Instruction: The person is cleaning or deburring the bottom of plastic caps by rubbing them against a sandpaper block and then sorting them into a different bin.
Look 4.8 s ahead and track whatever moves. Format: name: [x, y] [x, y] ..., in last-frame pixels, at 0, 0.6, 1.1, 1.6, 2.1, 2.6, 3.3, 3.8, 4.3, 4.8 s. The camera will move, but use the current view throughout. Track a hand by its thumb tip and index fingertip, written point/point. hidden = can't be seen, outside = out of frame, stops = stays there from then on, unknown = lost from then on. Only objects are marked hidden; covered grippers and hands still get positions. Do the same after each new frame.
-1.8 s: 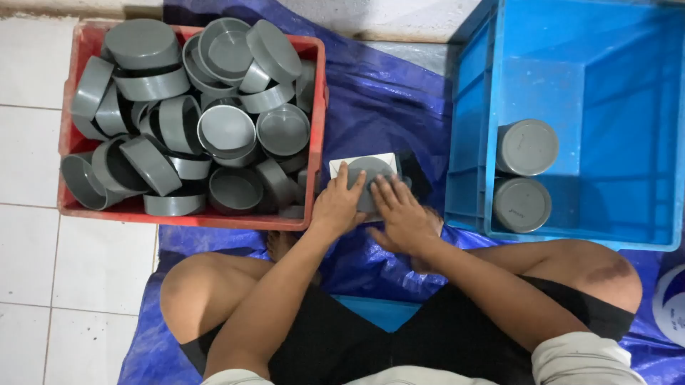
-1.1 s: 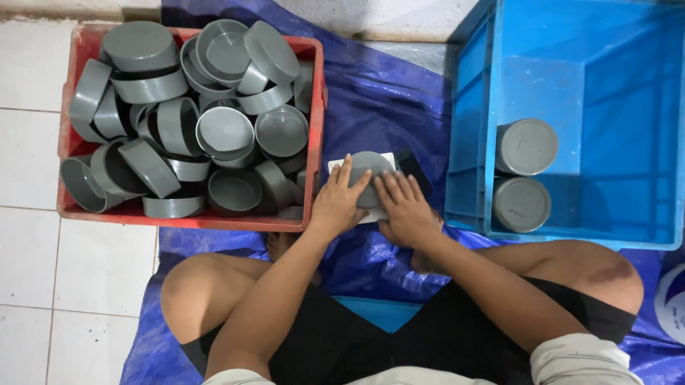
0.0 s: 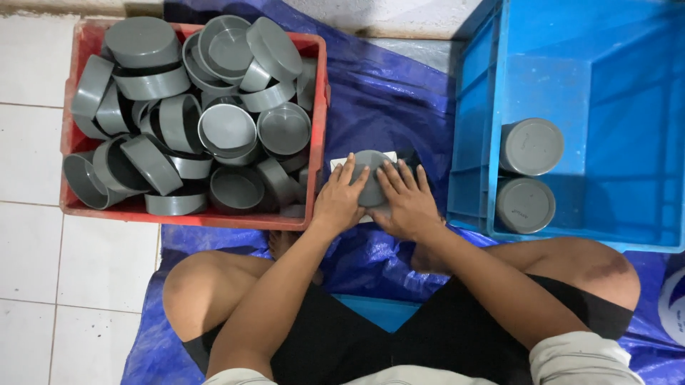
dark blue-gray cloth: [402, 169] [400, 176] [396, 166] [404, 180] [403, 183] [404, 184] [403, 177] [403, 174] [405, 183] [403, 185]
right hand: [371, 216]/[378, 171] [365, 233]/[368, 186] [360, 220]/[372, 169] [368, 236]/[379, 185] [369, 237]/[374, 188] [375, 236]/[372, 189] [376, 230]/[378, 182] [379, 231]/[375, 180] [373, 247]/[370, 200] [379, 243]/[368, 205]

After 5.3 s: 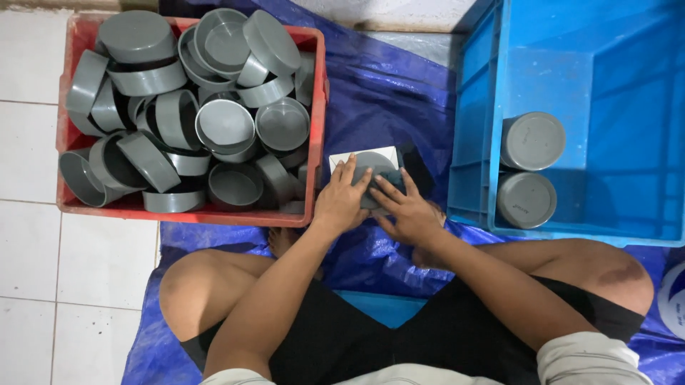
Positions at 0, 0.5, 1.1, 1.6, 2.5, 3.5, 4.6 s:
right hand: [377, 217]/[371, 190] [389, 213]/[377, 203] [388, 213]/[380, 174] [376, 220]/[377, 176] [370, 218]/[373, 184] [370, 205]/[378, 172] [386, 190]/[379, 178]

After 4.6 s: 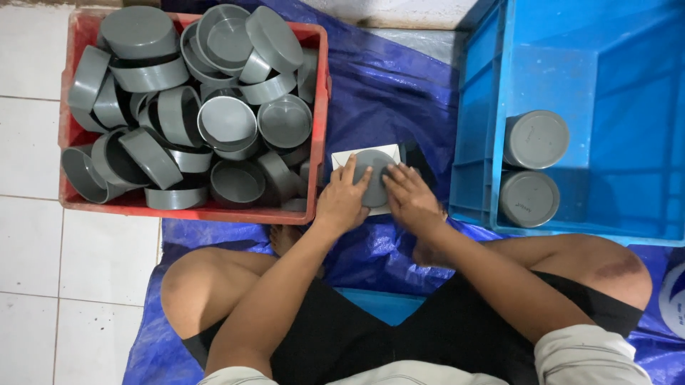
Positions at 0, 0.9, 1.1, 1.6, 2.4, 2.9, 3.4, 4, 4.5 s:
right hand: [389, 188]/[382, 176] [378, 199]/[389, 167] [363, 225]/[372, 186] [364, 225]/[373, 184] [382, 212]/[387, 179] [382, 210]/[386, 176] [378, 200]/[386, 167] [360, 211]/[366, 170] [368, 211]/[374, 173]

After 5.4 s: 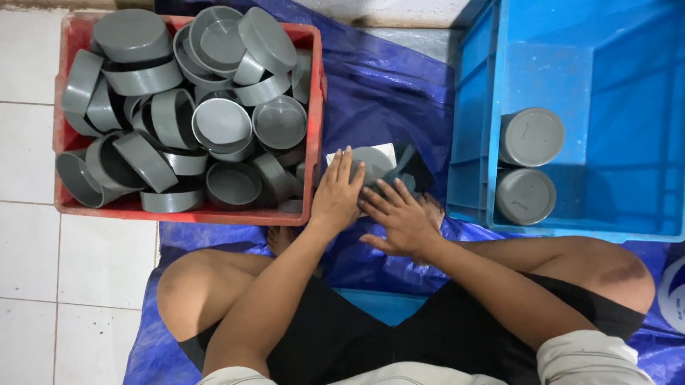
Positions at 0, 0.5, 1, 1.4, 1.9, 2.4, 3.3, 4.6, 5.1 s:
right hand: [358, 240]/[359, 201] [363, 227]/[367, 190] [376, 206]/[368, 193] [376, 207]/[371, 182] [366, 223]/[371, 180] [359, 231]/[361, 188] [368, 220]/[370, 185] [384, 191]/[377, 177] [389, 185]/[381, 174]

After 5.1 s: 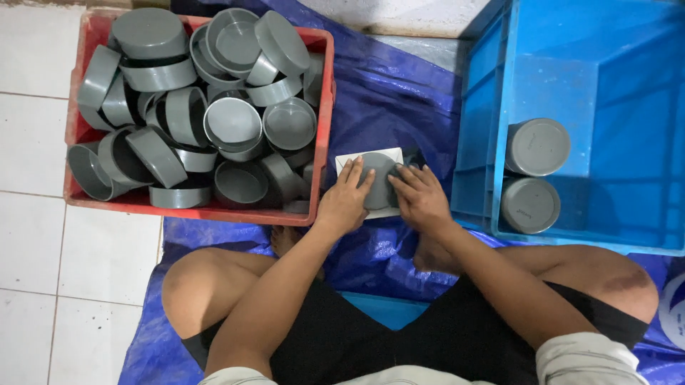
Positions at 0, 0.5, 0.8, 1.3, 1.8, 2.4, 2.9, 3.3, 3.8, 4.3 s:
left hand: [362, 212]/[372, 174] [362, 212]/[372, 173] [364, 214]/[372, 173] [376, 210]/[367, 172] [368, 213]/[370, 171] [370, 214]/[375, 170] [386, 207]/[370, 168] [388, 198]/[372, 172] [382, 198]/[378, 166] [382, 197]/[380, 171]
right hand: [396, 189]/[388, 178] [385, 196]/[387, 176] [378, 211]/[372, 197] [376, 207]/[373, 194] [380, 207]/[375, 194] [386, 196]/[385, 178] [399, 181]/[398, 172] [400, 176]/[396, 166] stops

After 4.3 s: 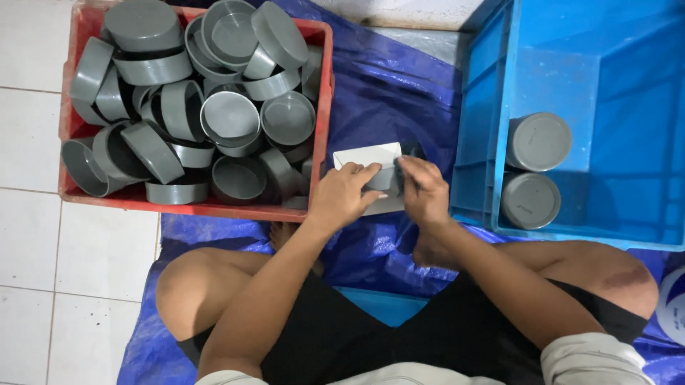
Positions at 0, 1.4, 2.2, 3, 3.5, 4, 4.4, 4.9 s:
right hand: [404, 170]/[398, 160] [397, 186]/[402, 151] [390, 181]/[388, 165] [375, 204]/[373, 179] [370, 215]/[380, 175] [364, 217]/[371, 183] [401, 176]/[403, 157] [401, 176]/[400, 157]

